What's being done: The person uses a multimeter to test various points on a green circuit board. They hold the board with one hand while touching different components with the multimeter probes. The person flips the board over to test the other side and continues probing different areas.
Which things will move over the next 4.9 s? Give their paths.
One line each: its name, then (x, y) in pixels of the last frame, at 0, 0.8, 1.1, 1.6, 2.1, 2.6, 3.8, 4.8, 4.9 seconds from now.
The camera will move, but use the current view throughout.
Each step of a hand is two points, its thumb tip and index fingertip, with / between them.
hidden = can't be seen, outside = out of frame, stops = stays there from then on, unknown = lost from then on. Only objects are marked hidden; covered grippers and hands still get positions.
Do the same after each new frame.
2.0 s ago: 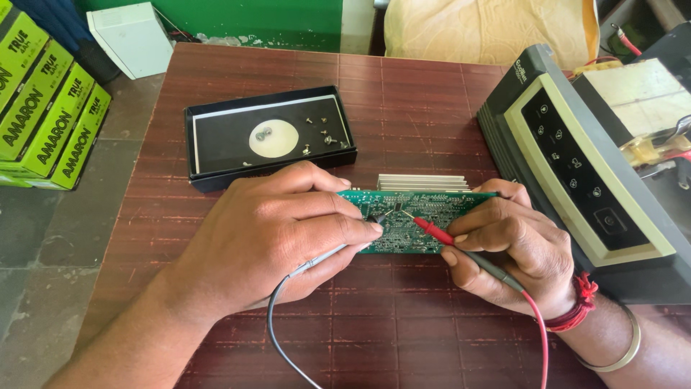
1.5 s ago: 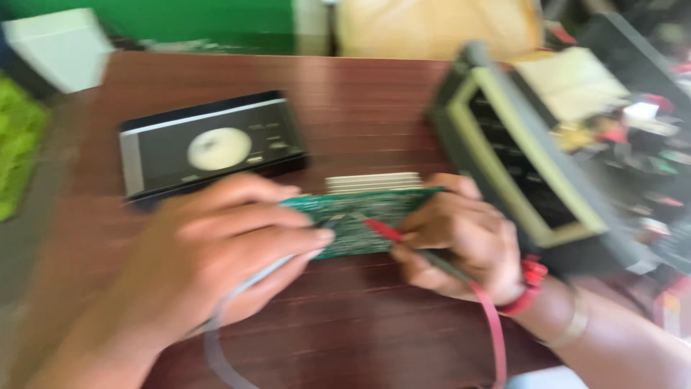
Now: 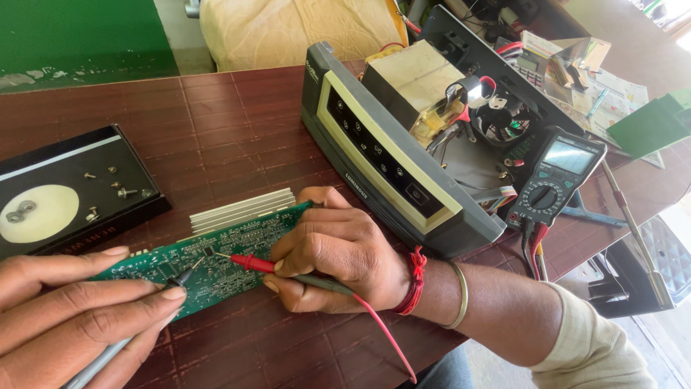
green circuit board with heatsink: (214, 263) (213, 264) (231, 256) stops
black and grey multimeter probe: (135, 333) (136, 336) (149, 326) (150, 324) (149, 325) (141, 326) stops
right hand: (268, 282)/(291, 274) (272, 284)/(295, 274) (273, 276)/(295, 265) stops

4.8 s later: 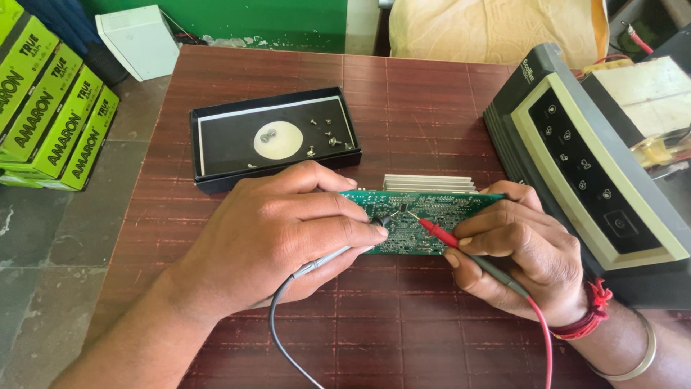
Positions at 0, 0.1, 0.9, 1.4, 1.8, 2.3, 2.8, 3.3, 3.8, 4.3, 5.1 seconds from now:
green circuit board with heatsink: (413, 221) (414, 222) (413, 223) (413, 224) (384, 226) (383, 225) (401, 224) (410, 223) stops
red multimeter probe: (458, 244) (459, 245) (458, 247) (458, 247) (454, 254) (454, 254) (452, 254) (456, 341) hidden hidden hidden
black and grey multimeter probe: (345, 247) (345, 248) (344, 249) (345, 250) (326, 257) (319, 255) (338, 255) (313, 221) (403, 292) (423, 342) (421, 344)
left hand: (367, 250)/(380, 236) (367, 251)/(379, 237) (365, 251)/(378, 239) (363, 251)/(379, 239) (343, 254)/(365, 237) (342, 254)/(360, 236) (355, 254)/(371, 239) (360, 227)/(377, 201) (421, 319)/(449, 297) (390, 353)/(425, 343) (375, 357)/(411, 341)
right hand: (446, 256)/(473, 246) (448, 256)/(474, 246) (447, 257)/(474, 250) (445, 257)/(471, 251) (443, 263)/(468, 258) (439, 262)/(467, 261) (438, 264)/(464, 260) (439, 335)/(451, 330) (474, 371)/(462, 365) (468, 368)/(454, 359) (459, 368)/(444, 355)

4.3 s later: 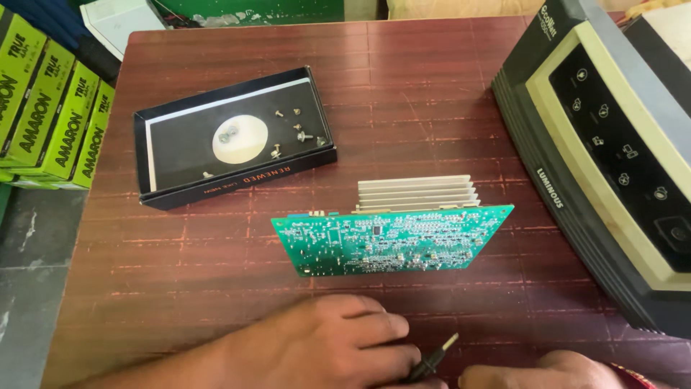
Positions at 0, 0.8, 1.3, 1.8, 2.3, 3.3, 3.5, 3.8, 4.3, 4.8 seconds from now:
red multimeter probe: hidden hidden hidden (439, 308) (439, 281) (439, 274) stops
black and grey multimeter probe: (421, 371) (421, 367) (423, 364) (428, 354) (431, 345) (430, 338) stops
left hand: (381, 385)/(423, 372) (367, 385)/(410, 363) (366, 373)/(397, 358) (363, 357)/(395, 347) (361, 353)/(392, 344) (359, 349)/(388, 342) (359, 350)/(388, 341) (360, 350)/(389, 341) (360, 350)/(385, 340) (365, 348)/(382, 344)
right hand: (483, 377)/(467, 367) (473, 377)/(455, 362) (473, 363)/(453, 339) (445, 338)/(428, 298) (439, 322)/(430, 271) (421, 331)/(426, 267) (427, 324)/(426, 266) (433, 323)/(427, 269) (420, 329)/(426, 268) (417, 331)/(425, 269)

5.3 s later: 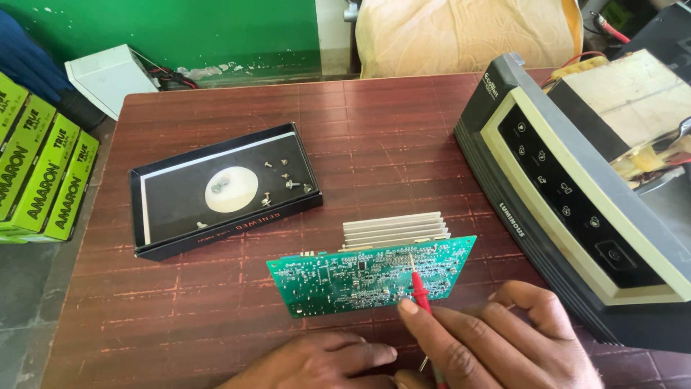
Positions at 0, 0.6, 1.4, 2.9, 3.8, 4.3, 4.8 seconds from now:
red multimeter probe: (424, 305) (428, 305) (398, 381) hidden (404, 388) (431, 369) (434, 383)
black and grey multimeter probe: (422, 367) (422, 366) (418, 378) (417, 385) stops
left hand: outside/(377, 379) (355, 388)/(382, 376) outside/(391, 382) outside outside stops
right hand: (411, 360)/(413, 299) (406, 363)/(413, 300) (464, 385)/(452, 357) outside outside/(453, 384) (436, 381)/(433, 376) outside/(454, 382)

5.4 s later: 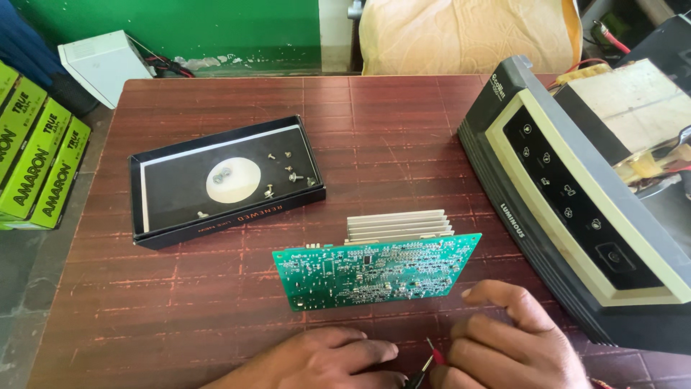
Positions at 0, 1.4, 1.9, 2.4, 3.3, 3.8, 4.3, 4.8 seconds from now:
red multimeter probe: (441, 361) (431, 370) (438, 367) (437, 380) stops
left hand: outside/(384, 386) outside outside/(390, 387) outside/(391, 388) outside/(396, 383) outside/(395, 385) outside/(397, 387) outside/(400, 386)
right hand: (431, 372)/(449, 368) (423, 370)/(445, 378) (424, 362)/(456, 373) (458, 388)/(467, 382) (464, 381)/(475, 387) (465, 380)/(470, 375) (465, 381)/(466, 368) outside/(470, 386)

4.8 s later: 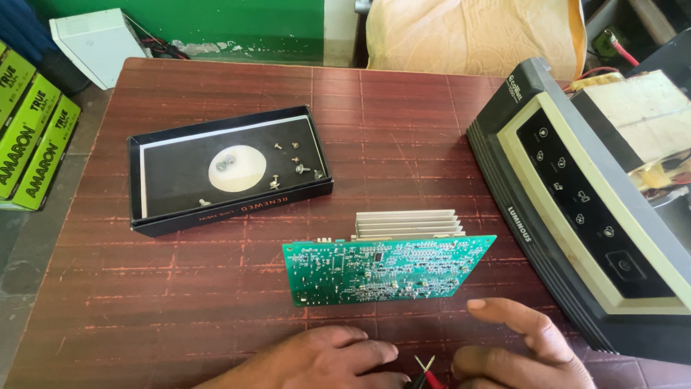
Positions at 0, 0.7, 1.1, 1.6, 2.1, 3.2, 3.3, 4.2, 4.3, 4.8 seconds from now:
red multimeter probe: (435, 381) (440, 383) (500, 304) (506, 317) (486, 330) (474, 314) stops
black and grey multimeter probe: (419, 381) (418, 380) (377, 375) (423, 256) (394, 281) (397, 283) (398, 282) (396, 279) stops
left hand: outside/(396, 386) outside/(400, 377) (385, 388)/(423, 353) (451, 257)/(486, 229) (427, 287)/(451, 257) (437, 290)/(453, 258) (436, 288)/(453, 256) (433, 282)/(451, 255) stops
right hand: outside (454, 381)/outside (472, 306)/(501, 278) (480, 304)/(519, 308) (455, 328)/(498, 336) (440, 324)/(459, 309) (440, 324)/(459, 309) (443, 323)/(460, 310) (443, 321)/(458, 309) (446, 316)/(461, 307)

